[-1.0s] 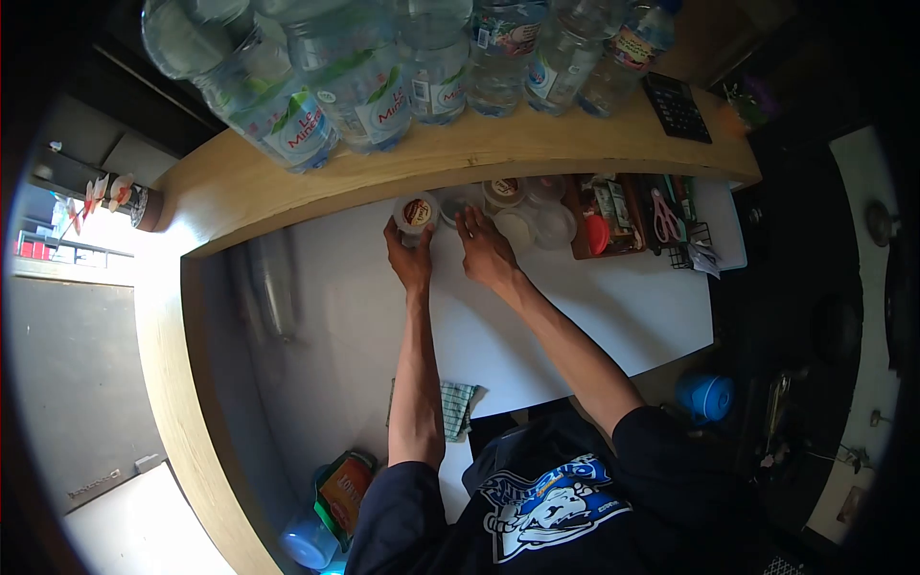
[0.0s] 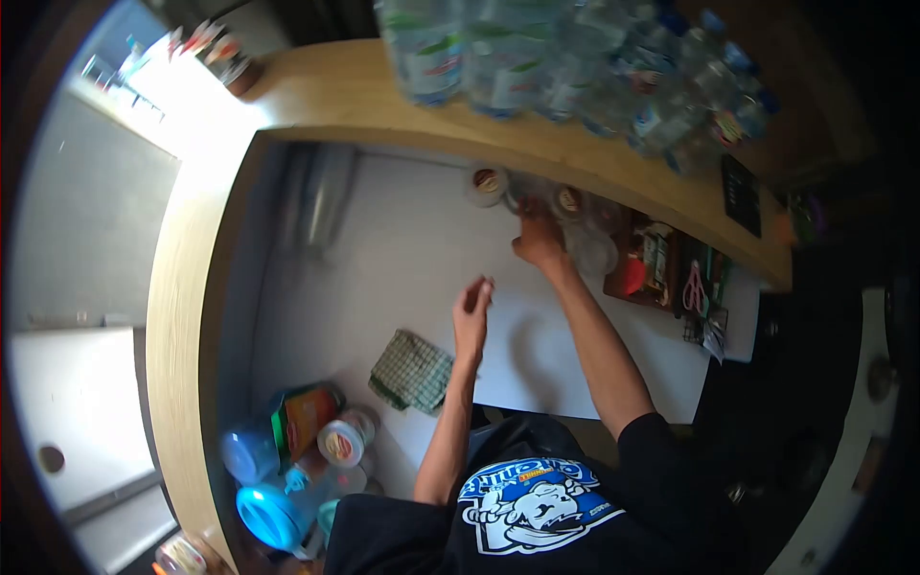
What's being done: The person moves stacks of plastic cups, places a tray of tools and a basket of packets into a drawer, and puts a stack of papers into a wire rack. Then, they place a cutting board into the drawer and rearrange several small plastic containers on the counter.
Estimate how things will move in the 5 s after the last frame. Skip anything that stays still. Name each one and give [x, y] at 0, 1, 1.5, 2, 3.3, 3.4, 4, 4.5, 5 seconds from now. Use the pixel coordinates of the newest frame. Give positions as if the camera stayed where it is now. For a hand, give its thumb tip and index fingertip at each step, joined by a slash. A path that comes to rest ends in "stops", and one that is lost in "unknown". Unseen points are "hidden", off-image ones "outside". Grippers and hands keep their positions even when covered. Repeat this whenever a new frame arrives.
clear round tub with pink dot: [355, 427] [340, 484] [345, 484] [401, 397] [471, 247] [471, 240] [474, 226] stops
clear round tub with Toni's label: [341, 444] [335, 456] [345, 444] [455, 367] [516, 256] [515, 249] [518, 237] [521, 229] [521, 229]
left hand: [488, 287]/[484, 278] [377, 470]/[347, 496] [366, 467]/[335, 491] [426, 406]/[370, 400] [478, 262]/[455, 246] [477, 253]/[455, 237] [467, 269]/[451, 266] [419, 458]/[426, 447] [384, 461]/[361, 479]
right hand: [518, 239]/[524, 199] [371, 471]/[332, 435] [359, 462]/[333, 426] [447, 396]/[469, 355] [525, 291]/[524, 265] [522, 280]/[523, 253] [523, 263]/[528, 235] [491, 311]/[494, 307] [404, 444]/[382, 423]

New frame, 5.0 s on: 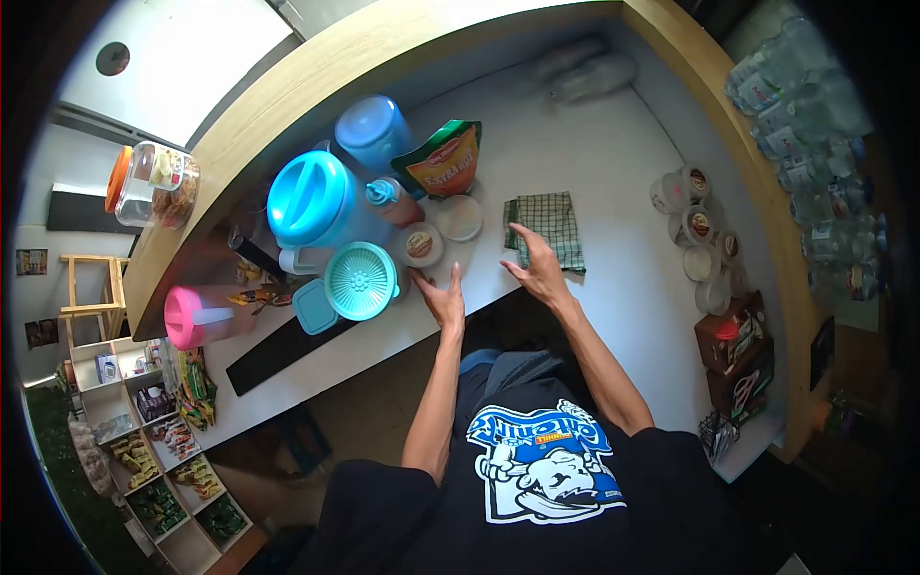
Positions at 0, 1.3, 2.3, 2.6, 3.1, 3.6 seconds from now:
clear round tub with Toni's label: [420, 244] [665, 264] [685, 295] [690, 291] stops
clear round tub with colorful contents: [459, 217] [688, 307] [702, 329] [705, 325] stops
left hand: [457, 266]/[408, 266] [650, 295]/[653, 237] [671, 304]/[662, 271] [679, 297]/[667, 272] [685, 292]/[672, 263] [572, 290]/[575, 292]
right hand: [506, 262]/[515, 227] [657, 310]/[704, 318] [675, 343]/[705, 341] [675, 349]/[697, 334] [677, 344]/[706, 329] [678, 342]/[693, 327]

